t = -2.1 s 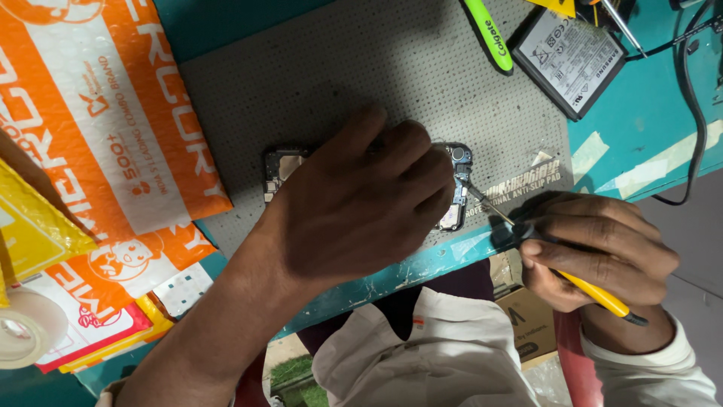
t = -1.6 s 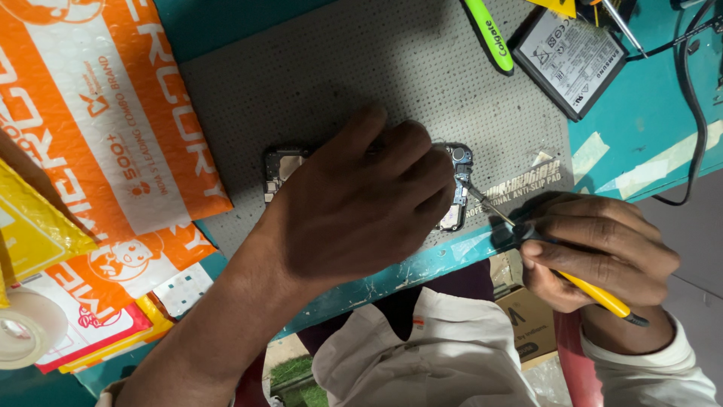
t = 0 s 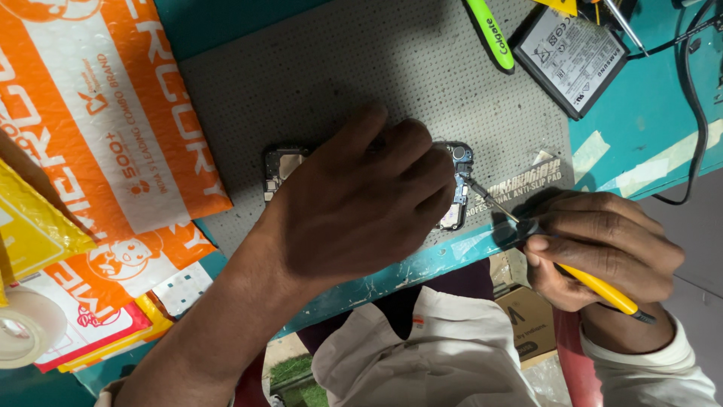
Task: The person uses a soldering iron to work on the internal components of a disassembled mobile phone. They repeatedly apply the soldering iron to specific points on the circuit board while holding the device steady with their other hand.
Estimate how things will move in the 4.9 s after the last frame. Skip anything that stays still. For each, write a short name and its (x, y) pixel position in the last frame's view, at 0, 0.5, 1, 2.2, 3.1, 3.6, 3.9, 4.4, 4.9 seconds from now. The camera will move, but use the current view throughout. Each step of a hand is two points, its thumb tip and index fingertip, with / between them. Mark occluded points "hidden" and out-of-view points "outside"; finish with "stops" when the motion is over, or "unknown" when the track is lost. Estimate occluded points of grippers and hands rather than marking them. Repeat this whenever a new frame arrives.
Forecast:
left hand: (432, 192)/(399, 189) (432, 192)/(402, 188) (432, 193)/(401, 191) (430, 193)/(403, 191) (431, 191)/(401, 191) (428, 194)/(396, 193) (425, 193)/(402, 188) (421, 197)/(419, 191) (420, 209)/(421, 196)

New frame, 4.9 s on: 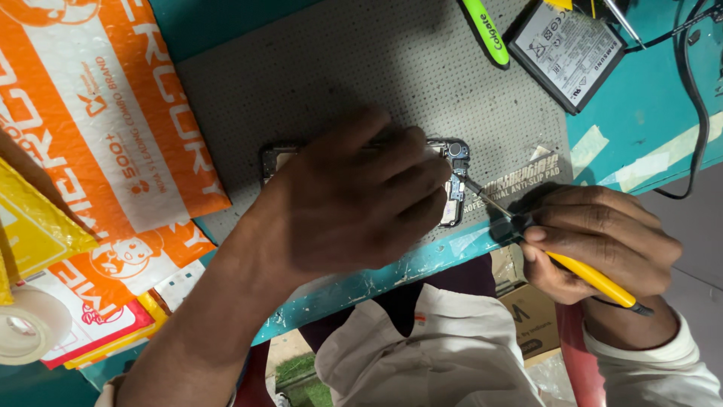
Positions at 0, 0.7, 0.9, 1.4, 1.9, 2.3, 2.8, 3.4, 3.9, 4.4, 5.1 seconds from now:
left hand: (416, 206)/(416, 192) (420, 196)/(419, 184) (419, 198)/(418, 184) (426, 193)/(413, 189) (423, 209)/(410, 195) (423, 207)/(404, 200) (433, 203)/(411, 198) (430, 201)/(409, 199) (428, 207)/(406, 199) (425, 207)/(404, 203) (415, 215)/(425, 204)
right hand: (527, 222)/(537, 224) (524, 231)/(539, 224) (525, 235)/(540, 226) (523, 236)/(543, 226) (525, 234)/(542, 224) (523, 230)/(538, 225) (522, 231)/(536, 225) (522, 225)/(537, 224) stops

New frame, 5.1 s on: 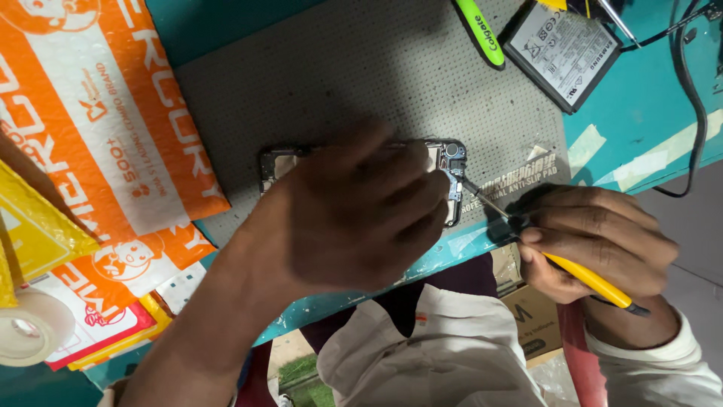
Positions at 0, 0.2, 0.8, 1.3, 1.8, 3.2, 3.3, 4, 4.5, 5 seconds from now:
yellow-handled soldering iron: (552, 254) (553, 254) (564, 249) (561, 247) (561, 247) (561, 246) (561, 246) (564, 247) (573, 249) (574, 244)
left hand: (410, 215)/(420, 204) (436, 225)/(446, 220) (466, 310)/(490, 319) (413, 200)/(419, 184) (412, 195)/(404, 184) (414, 197)/(415, 176) (414, 196)/(413, 178) (415, 195)/(405, 180) (411, 193)/(407, 183) (409, 188)/(405, 181)
right hand: (524, 224)/(534, 224) (526, 226)/(539, 228) (541, 218)/(552, 221) (535, 216)/(548, 218) (535, 218)/(548, 220) (535, 218)/(548, 218) (535, 218)/(548, 218) (539, 225)/(552, 221) (545, 233)/(562, 225) (554, 242)/(578, 227)

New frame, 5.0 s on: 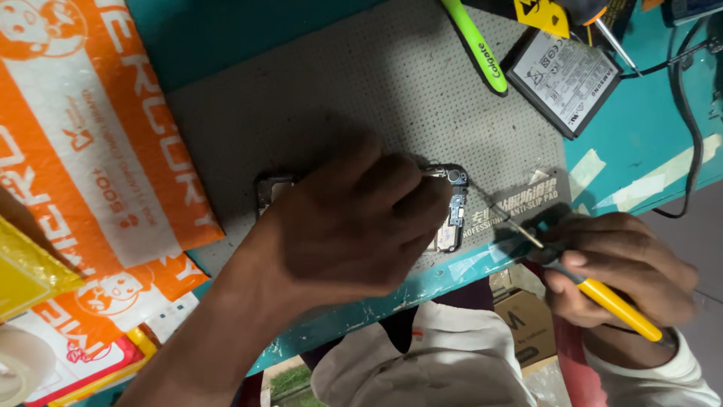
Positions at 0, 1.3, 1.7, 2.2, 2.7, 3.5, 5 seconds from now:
yellow-handled soldering iron: (569, 271) (554, 283) (554, 286) (551, 287) (549, 286) (552, 281) (584, 251)
left hand: (403, 221)/(399, 214) (386, 236)/(382, 225) (390, 241)/(384, 227) (386, 241)/(384, 228) (387, 235)/(374, 235) (388, 234)/(386, 220) (428, 241)/(535, 162)
right hand: (549, 269)/(573, 254) (526, 265)/(542, 254) (524, 269)/(540, 258) (521, 271)/(533, 260) (523, 270)/(533, 260) (525, 267)/(543, 255) (564, 248)/(590, 235)

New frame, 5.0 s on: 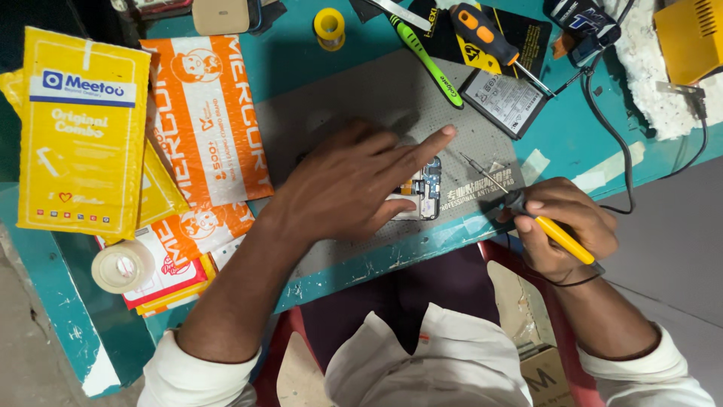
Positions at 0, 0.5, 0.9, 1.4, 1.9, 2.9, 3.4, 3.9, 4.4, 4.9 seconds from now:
yellow-handled soldering iron: (534, 216) (534, 215) (533, 216) (529, 216) (530, 217) (530, 217) (544, 211) (568, 206) (479, 241) (445, 231)
left hand: (413, 213)/(446, 127) (411, 207)/(439, 120) (412, 211)/(444, 130) (412, 213)/(448, 142) (410, 214)/(443, 140) (424, 219)/(470, 158) (416, 219)/(460, 151) (425, 210)/(410, 200) (469, 249)/(474, 214) (449, 242)/(445, 203)
right hand: (519, 216)/(535, 203) (522, 214)/(536, 201) (519, 215)/(535, 202) (517, 216)/(533, 203) (517, 216)/(533, 205) (518, 215)/(534, 204) (534, 213)/(550, 199) (555, 202)/(582, 193) (484, 265)/(485, 246) outside

